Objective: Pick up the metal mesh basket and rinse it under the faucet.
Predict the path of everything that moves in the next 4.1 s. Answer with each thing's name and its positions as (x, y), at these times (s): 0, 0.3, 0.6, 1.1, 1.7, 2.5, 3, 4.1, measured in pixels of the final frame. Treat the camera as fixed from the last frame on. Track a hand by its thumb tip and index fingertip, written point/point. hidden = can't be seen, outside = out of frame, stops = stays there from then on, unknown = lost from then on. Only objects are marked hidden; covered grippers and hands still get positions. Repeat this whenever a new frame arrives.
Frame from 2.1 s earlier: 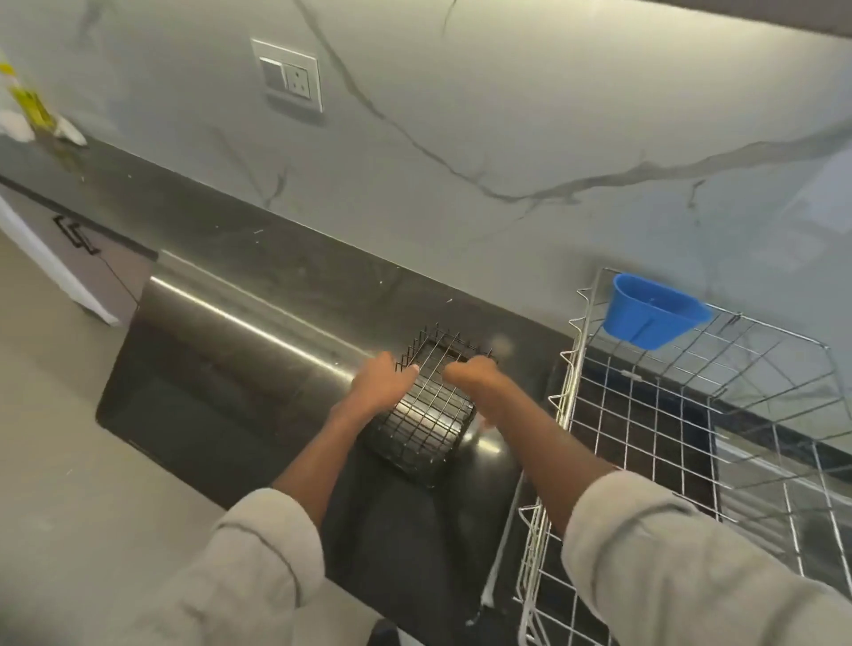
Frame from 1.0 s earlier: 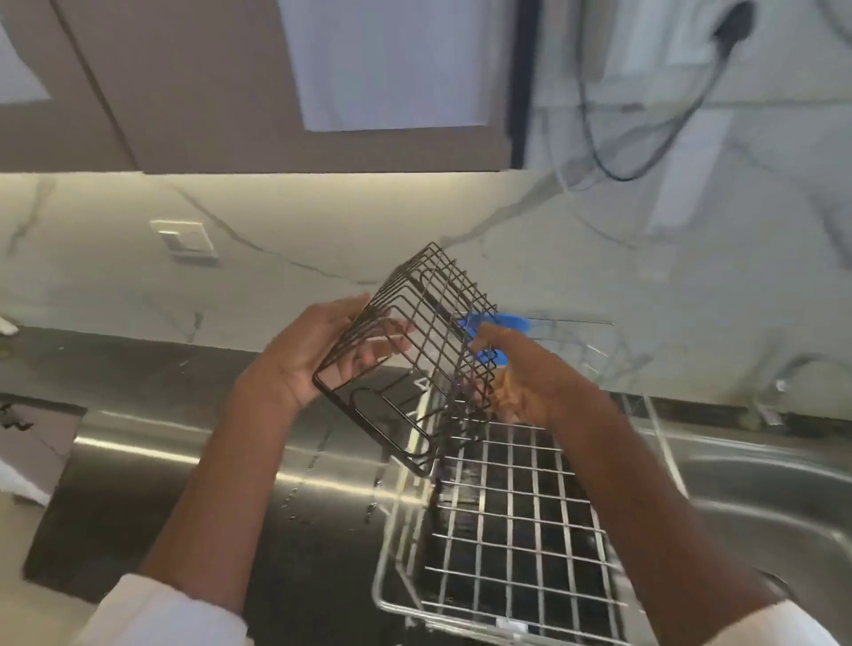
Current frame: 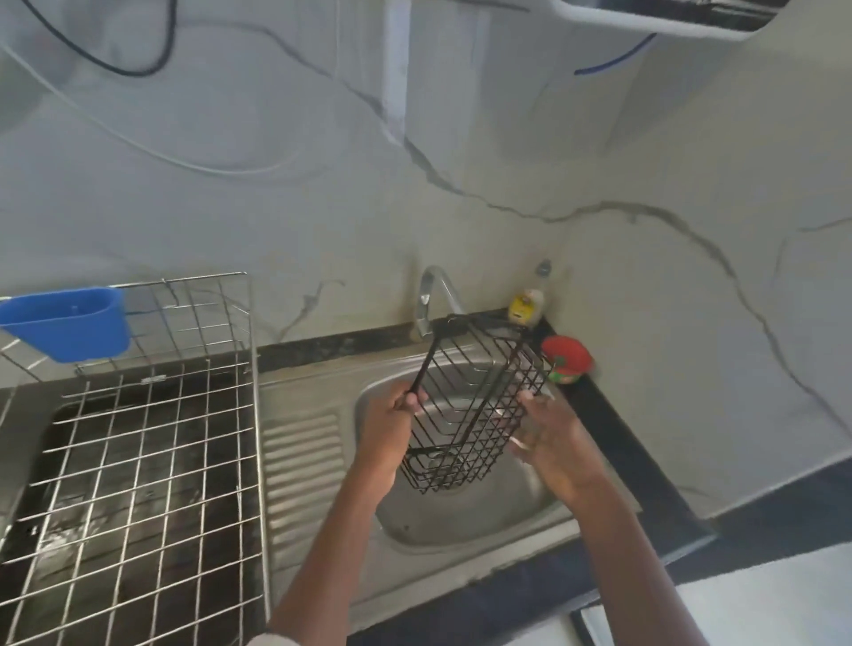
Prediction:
black wire mesh basket: (469, 406) (466, 409) (481, 400) (480, 403) (459, 405) (467, 392) (476, 385) (479, 399)
left hand: (412, 399)/(427, 402) (416, 410)/(424, 403) (420, 402)/(425, 401) (433, 326)/(426, 332) (403, 379)/(412, 394) (449, 381)/(420, 349) (461, 371)/(448, 333) (476, 408)/(451, 368)
right hand: (520, 395)/(516, 398) (503, 383)/(508, 384) (492, 374)/(491, 378) (485, 386)/(499, 403) (466, 388)/(478, 401) (482, 378)/(485, 380) (515, 339)/(504, 343) (499, 372)/(495, 379)

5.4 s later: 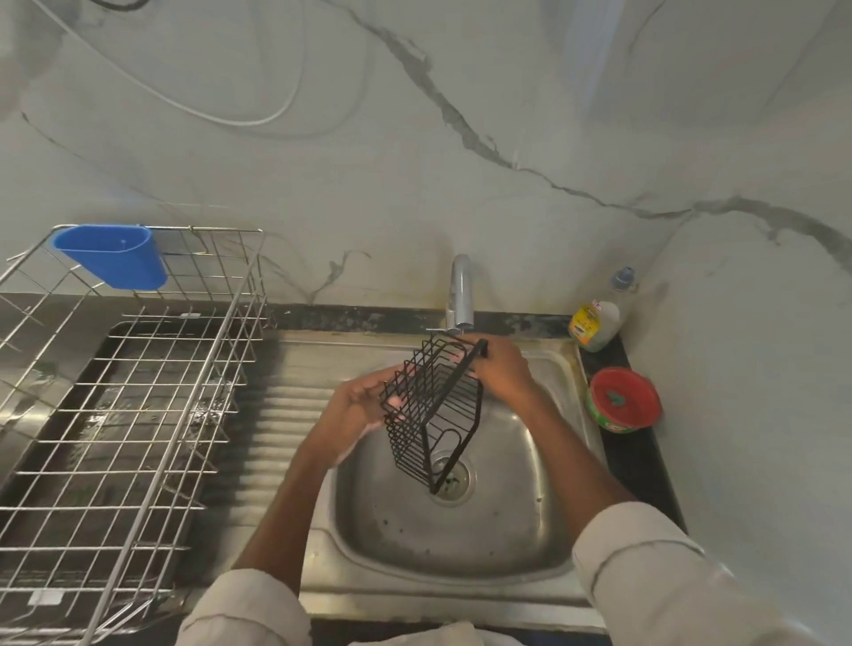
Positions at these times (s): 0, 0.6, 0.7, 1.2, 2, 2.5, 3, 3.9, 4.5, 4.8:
black wire mesh basket: (434, 413) (419, 393) (429, 397) (470, 407) (483, 435) (461, 420) (430, 393) (458, 396) (475, 417) (474, 417)
left hand: (403, 407)/(409, 374) (386, 431)/(370, 377) (410, 421)/(388, 377) (424, 380)/(436, 368) (441, 403)/(446, 382) (412, 399)/(412, 371) (379, 394)/(387, 369) (420, 359)/(436, 347) (432, 382)/(443, 359) (420, 392)/(429, 366)
right hand: (458, 351)/(450, 336) (466, 340)/(459, 329) (483, 370)/(479, 349) (509, 420)/(517, 357) (481, 447)/(535, 415) (463, 432)/(507, 395) (475, 398)/(472, 339) (460, 426)/(494, 372) (449, 419)/(513, 419) (450, 421)/(514, 417)

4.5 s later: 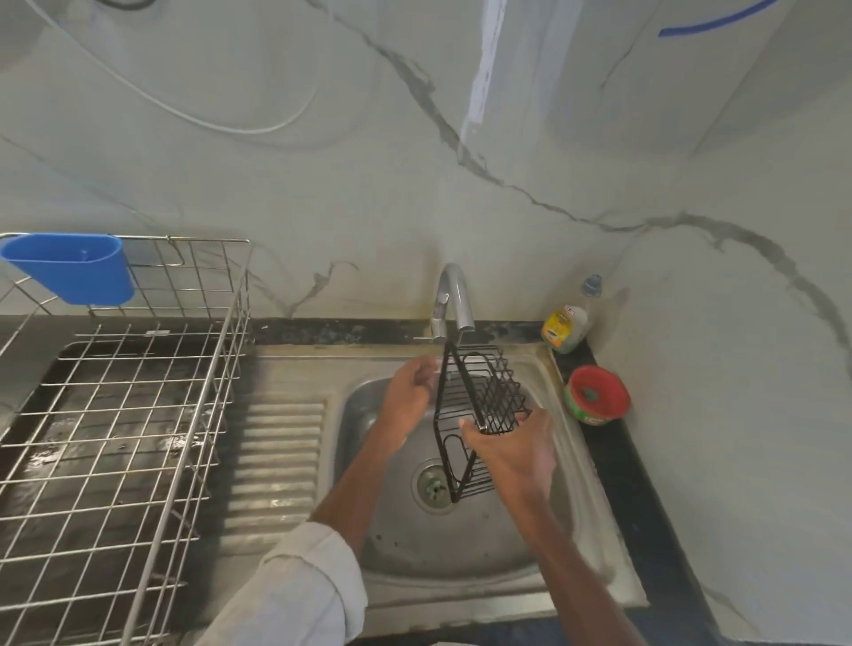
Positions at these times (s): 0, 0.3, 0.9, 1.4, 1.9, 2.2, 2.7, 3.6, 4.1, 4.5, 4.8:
black wire mesh basket: (478, 417) (482, 416) (441, 408) (410, 409) (411, 398) (427, 405) (468, 426) (459, 414) (436, 409) (413, 401) (419, 397)
left hand: (429, 387)/(439, 364) (417, 398)/(424, 372) (398, 387)/(408, 351) (398, 439)/(370, 375) (405, 428)/(367, 380) (412, 409)/(394, 365) (433, 393)/(462, 345) (406, 409)/(409, 374) (400, 430)/(401, 364) (412, 427)/(375, 380) (426, 412)/(383, 363)
right hand: (461, 418)/(516, 415) (460, 421)/(517, 413) (468, 427)/(475, 376) (451, 374)/(433, 343) (449, 366)/(440, 347) (471, 382)/(474, 360) (492, 438)/(507, 386) (461, 425)/(489, 389) (477, 396)/(463, 347) (438, 357)/(438, 340) (454, 354)/(448, 339)

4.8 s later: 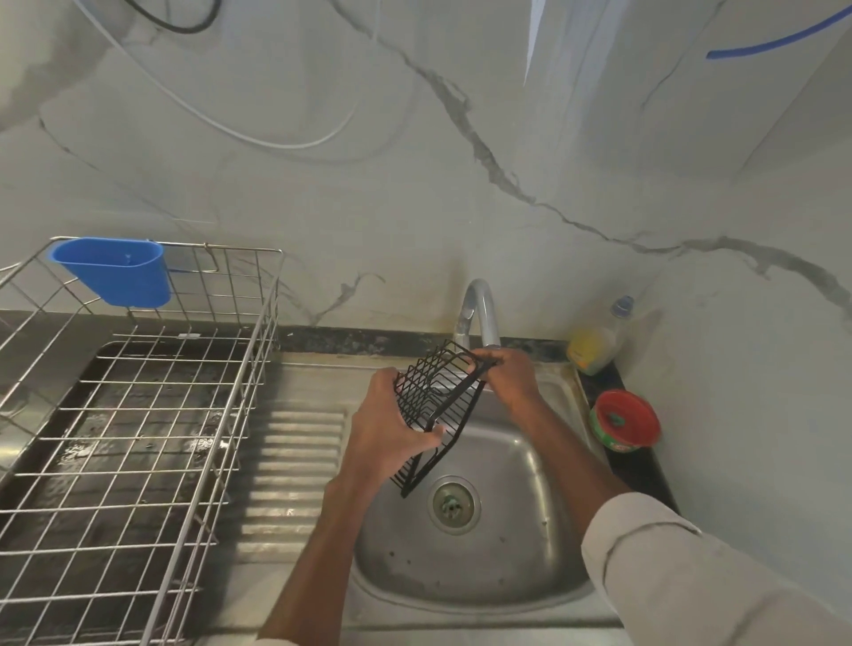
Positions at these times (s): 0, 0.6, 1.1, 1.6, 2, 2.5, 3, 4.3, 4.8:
black wire mesh basket: (441, 413) (467, 424) (501, 426) (504, 434) (532, 434) (493, 431) (478, 449) (524, 436) (486, 440)
left hand: (447, 429)/(406, 377) (431, 423)/(435, 378) (464, 388)/(482, 358) (449, 429)/(448, 420) (452, 430)/(459, 421) (413, 431)/(420, 415) (367, 433)/(383, 439) (461, 367)/(482, 383) (450, 395)/(438, 373)
right hand: (477, 371)/(472, 355) (508, 412)/(513, 393) (517, 439)/(545, 393) (515, 447)/(551, 424) (559, 488)/(594, 428) (572, 472)/(569, 455) (549, 404)/(532, 432) (582, 435)/(568, 453) (546, 474)/(536, 471)

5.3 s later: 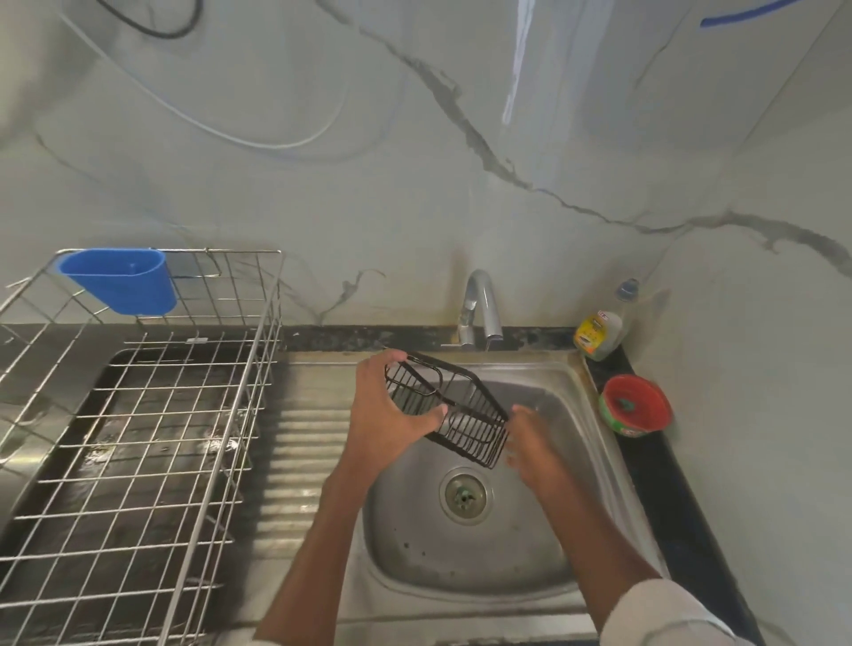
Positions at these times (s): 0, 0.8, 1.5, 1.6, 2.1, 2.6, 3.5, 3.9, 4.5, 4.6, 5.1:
black wire mesh basket: (447, 408) (475, 441) (439, 417) (435, 409) (436, 399) (483, 418) (520, 439) (502, 436) (492, 473) (498, 460) (515, 440)
chrome faucet handle: (458, 344) (458, 344) (458, 344) (458, 344) (458, 344) (458, 344) (465, 328) (463, 338) stops
left hand: (443, 411)/(406, 358) (421, 410)/(412, 408) (415, 441)/(399, 405) (422, 447)/(395, 408) (426, 449)/(390, 399) (436, 405)/(445, 384) (460, 324)/(467, 331) (436, 406)/(466, 422) (404, 428)/(420, 442) (409, 408)/(437, 428) (413, 408)/(449, 433)
right hand: (510, 419)/(503, 414) (513, 464)/(532, 421) (471, 381)/(467, 353) (462, 369)/(465, 362) (456, 373)/(454, 364) (504, 437)/(515, 389) (516, 447)/(572, 433) (492, 490)/(544, 439) (581, 447)/(572, 464) (597, 441)/(583, 451) (610, 442)/(598, 436)

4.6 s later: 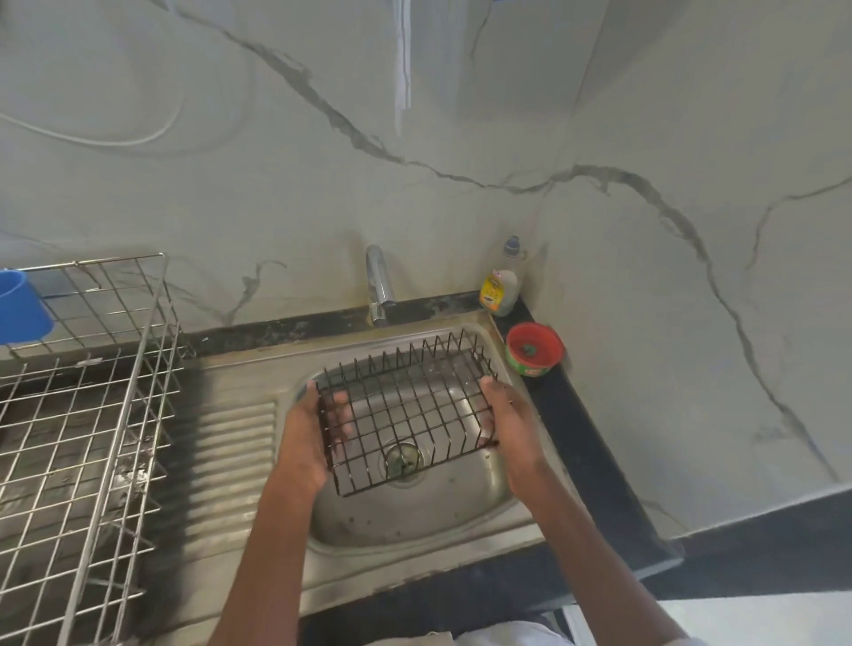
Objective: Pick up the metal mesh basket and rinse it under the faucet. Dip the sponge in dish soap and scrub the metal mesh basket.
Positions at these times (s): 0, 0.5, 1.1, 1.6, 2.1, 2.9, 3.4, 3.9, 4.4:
black wire mesh basket: (406, 413) (418, 392) (424, 402) (430, 398) (439, 385) (462, 371) (464, 372) (454, 379) (439, 389)
small green sponge: (528, 350) (528, 350) (528, 350) (528, 350) (528, 349) (518, 348) (519, 350) (521, 340) (523, 328)
left hand: (318, 383)/(347, 396) (316, 380)/(360, 399) (331, 379)/(369, 402) (376, 369)/(389, 359) (411, 353)/(439, 349) (449, 325)/(469, 341) (448, 326)/(470, 342) (415, 330)/(453, 348) (384, 348)/(442, 355)
right hand: (485, 378)/(479, 391) (498, 377)/(490, 374) (503, 386)/(493, 388) (502, 393)/(483, 415) (531, 349)/(532, 346) (520, 349)/(518, 342) (525, 341)/(526, 340) (517, 350)/(518, 344) (522, 324)/(523, 316)

